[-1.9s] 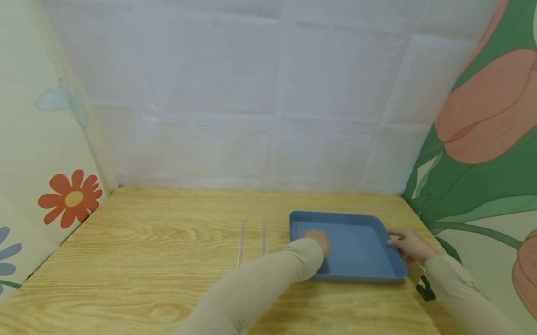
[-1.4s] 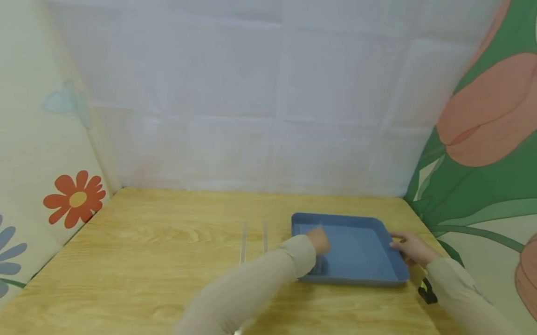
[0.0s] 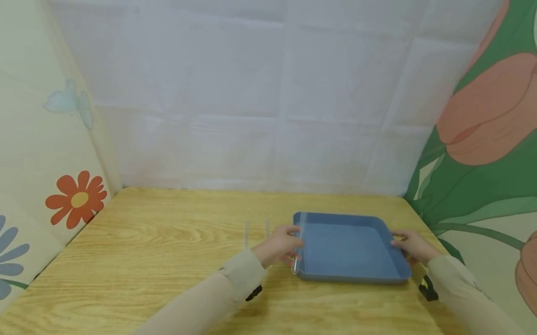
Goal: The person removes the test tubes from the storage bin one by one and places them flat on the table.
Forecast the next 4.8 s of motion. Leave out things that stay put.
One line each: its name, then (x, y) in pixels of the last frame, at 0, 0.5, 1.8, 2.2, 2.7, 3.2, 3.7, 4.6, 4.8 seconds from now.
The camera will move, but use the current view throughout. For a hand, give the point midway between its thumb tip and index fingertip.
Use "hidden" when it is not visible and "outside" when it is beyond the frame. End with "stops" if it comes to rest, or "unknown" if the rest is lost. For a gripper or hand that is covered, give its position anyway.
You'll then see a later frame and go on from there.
clear glass test tube: (300, 244) (287, 246) (255, 243) (243, 244) (231, 245) (227, 241) (222, 241) stops
left hand: (295, 236) (282, 235) (248, 236) (236, 238) (225, 238) (220, 235) (216, 234) (214, 236) (216, 245)

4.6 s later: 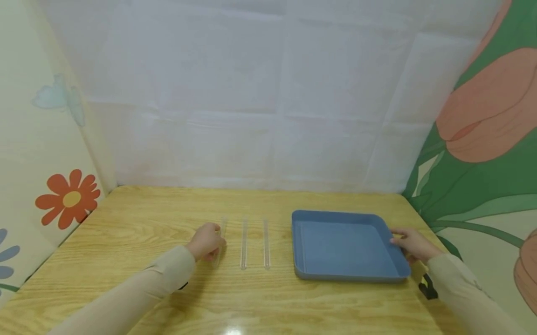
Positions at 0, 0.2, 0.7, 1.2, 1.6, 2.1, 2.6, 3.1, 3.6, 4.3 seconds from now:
left hand: (212, 236) (214, 244) (213, 243) (203, 231) (212, 224) (231, 228) (250, 230) (267, 235) (276, 235) (300, 238)

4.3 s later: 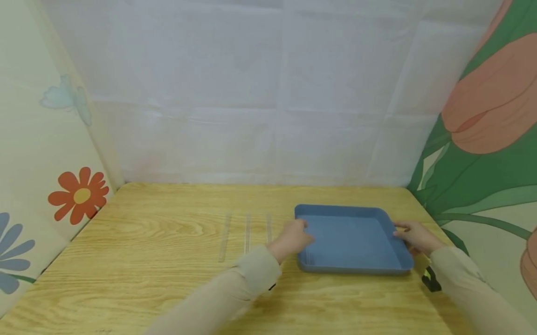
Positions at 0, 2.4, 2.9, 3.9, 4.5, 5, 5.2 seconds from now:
clear glass test tube: hidden (323, 239) (320, 237) (289, 242) (266, 239) (246, 241) (239, 239)
left hand: (302, 232) (317, 246) (314, 243) (281, 241) (260, 235) (240, 237) (232, 235)

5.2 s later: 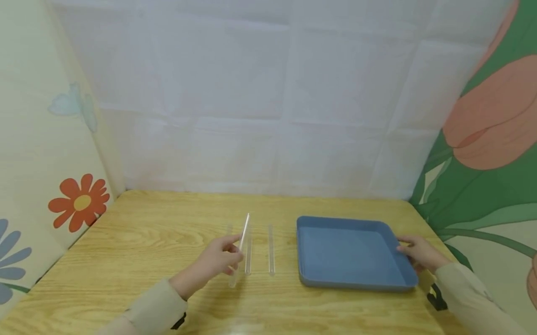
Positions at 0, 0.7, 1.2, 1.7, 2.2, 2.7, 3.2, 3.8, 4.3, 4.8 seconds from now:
clear glass test tube: (240, 249) (220, 249) (212, 246) (207, 243) (205, 245) (204, 245) (204, 247) stops
left hand: (234, 245) (213, 245) (206, 241) (201, 238) (198, 240) (200, 251) (198, 245) (187, 242) (185, 230) (207, 236)

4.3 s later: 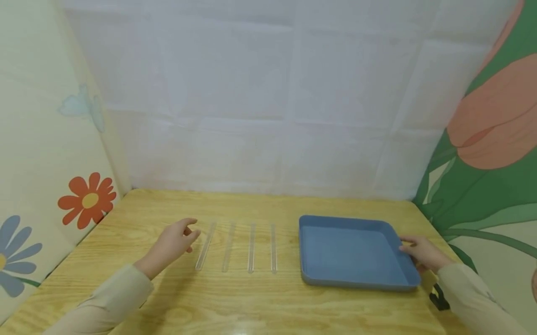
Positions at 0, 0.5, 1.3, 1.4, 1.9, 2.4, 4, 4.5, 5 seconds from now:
left hand: (189, 228) (211, 233) (245, 243) (252, 246) (280, 245) (306, 242) unknown

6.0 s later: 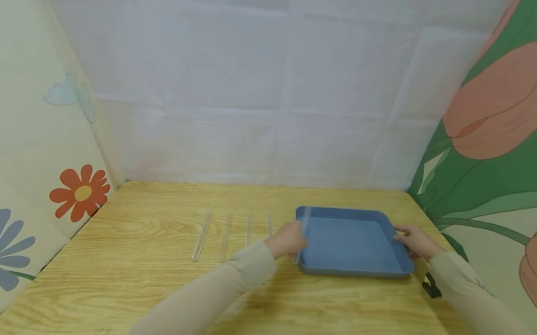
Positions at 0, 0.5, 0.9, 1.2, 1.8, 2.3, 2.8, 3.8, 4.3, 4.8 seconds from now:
clear glass test tube: (303, 235) (292, 235) (283, 233) (280, 232) (273, 232) (266, 231) (259, 233) (248, 233) (234, 232) (224, 232)
left hand: (294, 241) (282, 235) (275, 235) (270, 233) (265, 234) (257, 235) (249, 235) (237, 235) (224, 236) (214, 235)

